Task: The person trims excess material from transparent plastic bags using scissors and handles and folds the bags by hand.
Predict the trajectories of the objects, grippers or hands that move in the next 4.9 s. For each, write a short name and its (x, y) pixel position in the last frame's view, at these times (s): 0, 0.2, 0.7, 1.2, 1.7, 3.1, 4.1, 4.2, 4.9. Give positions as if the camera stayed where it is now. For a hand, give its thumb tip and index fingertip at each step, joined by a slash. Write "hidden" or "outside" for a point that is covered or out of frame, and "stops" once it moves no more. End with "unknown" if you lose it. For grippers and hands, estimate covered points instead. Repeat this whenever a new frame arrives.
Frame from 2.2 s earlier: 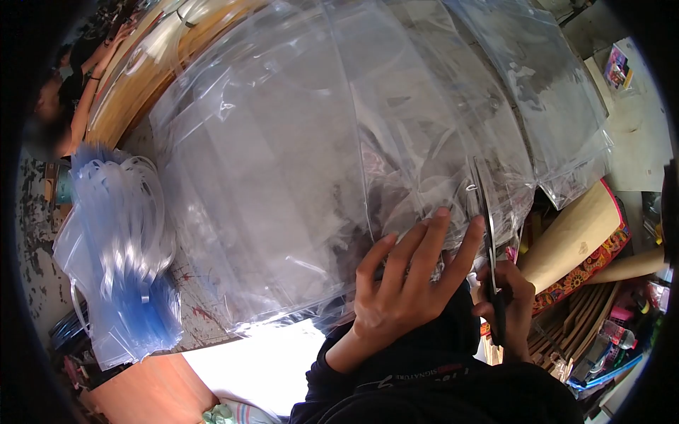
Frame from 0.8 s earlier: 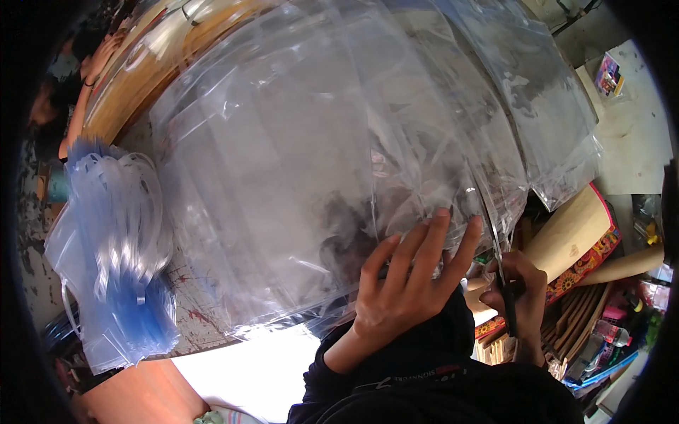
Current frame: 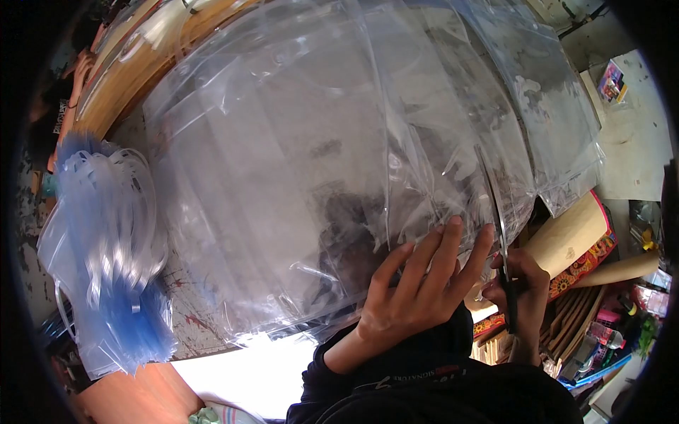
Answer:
large black-handled scissors: (503, 242) (502, 241) (501, 242) (500, 239) (504, 236) (518, 102) stops
transparent plastic bag with handles: (348, 170) (347, 170) (346, 171) (345, 170) (343, 162) (320, 149) (314, 141) (313, 139) (322, 152)
left hand: (460, 250)/(484, 232) (460, 250)/(484, 232) (459, 250)/(485, 235) (460, 251)/(484, 233) (457, 248)/(484, 233) (413, 299)/(450, 263) (419, 288)/(449, 259) (420, 284)/(450, 259) (424, 299)/(456, 259)
right hand: (476, 297)/(497, 265) (475, 297)/(495, 265) (484, 300)/(495, 266) (476, 296)/(493, 265) (481, 292)/(496, 263) (483, 211)/(491, 199) outside (554, 2)/outside (472, 137)/(482, 131)

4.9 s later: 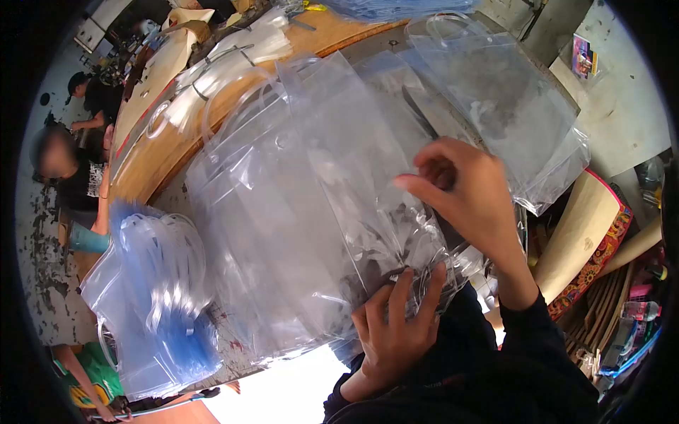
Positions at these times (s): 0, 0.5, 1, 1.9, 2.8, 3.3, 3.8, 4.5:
large black-handled scissors: (432, 129) (432, 129) (432, 129) (494, 183) (456, 245) stops
transparent plastic bag with handles: (324, 207) (323, 213) (344, 265) (330, 213) (328, 215) (327, 217) (323, 212) (323, 206)
left hand: (423, 309)/(437, 269) (428, 323)/(428, 273) (392, 167)/(386, 133) (402, 153)/(397, 149) (404, 153)/(400, 148) (406, 155)/(404, 147) (406, 156)/(404, 146) (403, 151)/(401, 150)
right hand: (418, 175)/(430, 166) (407, 157)/(407, 183) (410, 165)/(404, 177) (496, 234)/(505, 179) (453, 310)/(471, 271) (450, 308)/(472, 269) (447, 309)/(471, 267) (446, 304)/(464, 270)

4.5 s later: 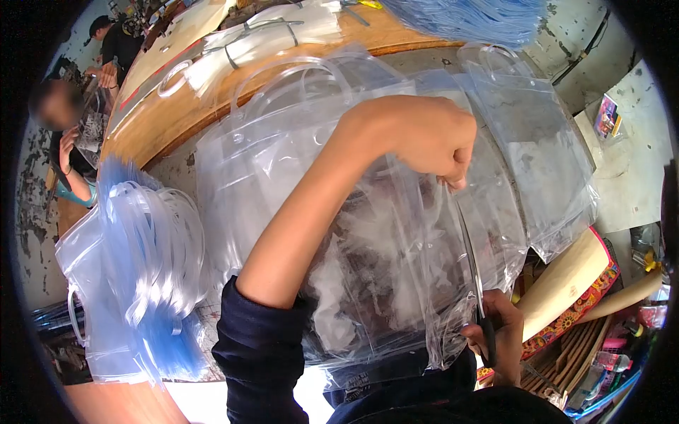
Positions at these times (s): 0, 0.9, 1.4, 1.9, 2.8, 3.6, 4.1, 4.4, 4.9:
large black-handled scissors: (477, 281) (484, 281) (483, 269) (481, 267) (483, 260) (480, 256) (484, 258) (477, 235) (479, 244)
left hand: (454, 180)/(448, 177) (452, 162)/(445, 159) (450, 163)/(445, 157) (449, 165)/(444, 160) (440, 142)/(430, 133) (442, 141)/(431, 133) (442, 132)/(443, 129) (440, 125)/(442, 127) (433, 123)/(442, 129)
right hand: (454, 334)/(472, 303) (466, 341)/(478, 304) (458, 322)/(479, 292) (453, 318)/(476, 290) (457, 309)/(483, 279) (453, 301)/(477, 273) (469, 311)/(483, 283) (457, 283)/(478, 266) (451, 291)/(483, 265)

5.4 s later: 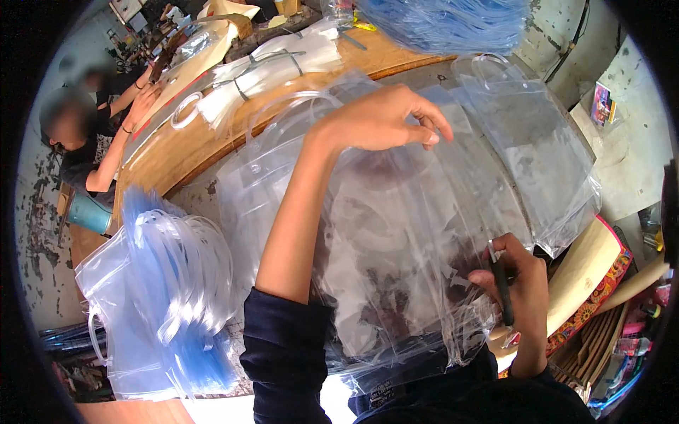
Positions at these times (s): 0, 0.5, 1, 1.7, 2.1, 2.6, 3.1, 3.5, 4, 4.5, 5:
large black-handled scissors: (488, 233) (525, 245) (552, 289) (524, 325) (503, 341) (503, 335) (505, 341) stops
transparent plastic bag with handles: (363, 223) (371, 238) (393, 269) (375, 258) (372, 256) (376, 244) stops
left hand: (439, 143)/(443, 142) (437, 155)/(433, 149) (488, 219)/(489, 191) (488, 294)/(487, 288) (490, 286)/(491, 279) (480, 269)/(483, 270) (483, 282)/(473, 276) (482, 280)/(472, 275) (483, 279)/(471, 273) (480, 280)/(471, 274) (479, 275)/(472, 271)
right hand: (464, 279)/(490, 258) (507, 280)/(519, 264) (547, 346)/(518, 293) (525, 371)/(510, 347) (498, 391)/(498, 367) (501, 380)/(492, 360) (502, 390)/(496, 361) (492, 391)/(497, 363) (494, 392)/(501, 364) (490, 392)/(501, 365) (484, 390)/(496, 367)

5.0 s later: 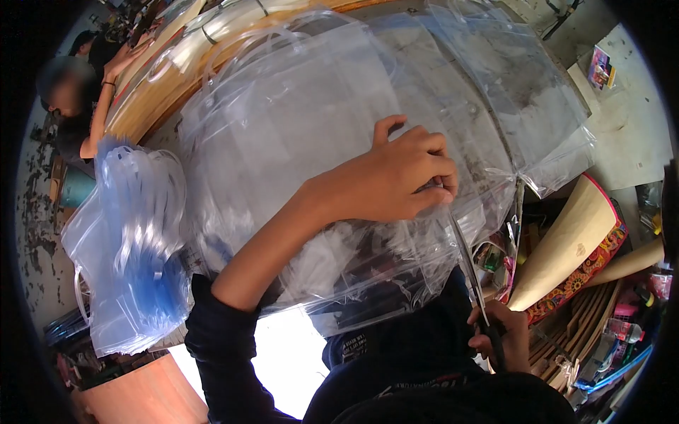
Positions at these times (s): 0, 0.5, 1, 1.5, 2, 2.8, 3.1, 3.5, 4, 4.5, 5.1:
large black-handled scissors: (476, 288) (472, 286) (474, 277) (474, 261) (576, 186) (459, 135) stops
transparent plastic bag with handles: (318, 162) (317, 163) (316, 163) (312, 162) (307, 165) (304, 160) (303, 157) (383, 154) (364, 157) (360, 153) (364, 142)
left hand: (445, 199)/(438, 196) (444, 193)/(439, 193) (441, 185)/(441, 192) (441, 184)/(449, 173) (446, 210)/(445, 191) (462, 201)/(456, 186) (460, 114)/(445, 108) (226, 291)/(219, 279) (354, 318)/(305, 291) (361, 319)/(294, 290) (396, 304)/(335, 298)
right hand: (458, 347)/(473, 321) (451, 343)/(465, 320) (460, 342)/(471, 315) (456, 322)/(469, 299) (533, 233)/(553, 203) (457, 232)/(471, 209) (456, 251)/(471, 243) (545, 186)/(552, 175) (373, 272)/(368, 234) (367, 287)/(372, 243) (392, 268)/(391, 267)

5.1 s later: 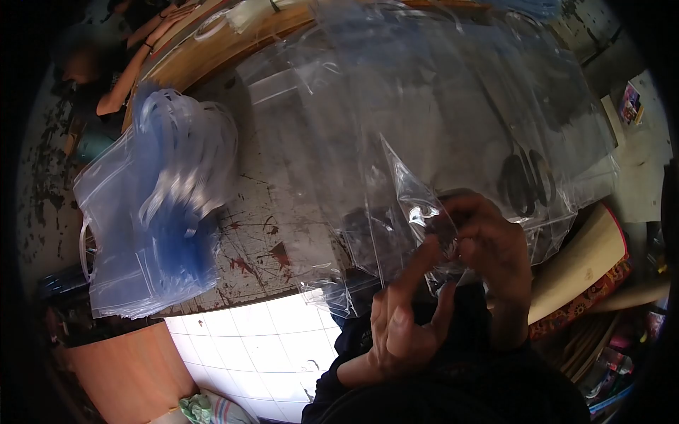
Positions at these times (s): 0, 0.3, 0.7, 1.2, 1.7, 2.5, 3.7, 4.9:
transparent plastic bag with handles: (451, 127) (455, 129) (456, 130) (458, 125) (455, 124) (461, 116) (631, 154) (567, 109)
transparent plastic bag with handles: (324, 159) (324, 159) (324, 159) (324, 159) (324, 159) (324, 159) (396, 146) (411, 123)
left hand: (452, 287)/(418, 269) (430, 279)/(327, 289) (434, 285)/(349, 278) (459, 275)/(423, 234) (455, 270)/(449, 240) (452, 264)/(455, 232) (407, 271)/(368, 225) (461, 265)/(436, 237)
right hand: (456, 250)/(455, 249) (467, 235)/(459, 244) (473, 235)/(462, 249) (477, 255)/(471, 253) (478, 242)/(467, 247) (473, 232)/(465, 242) unknown

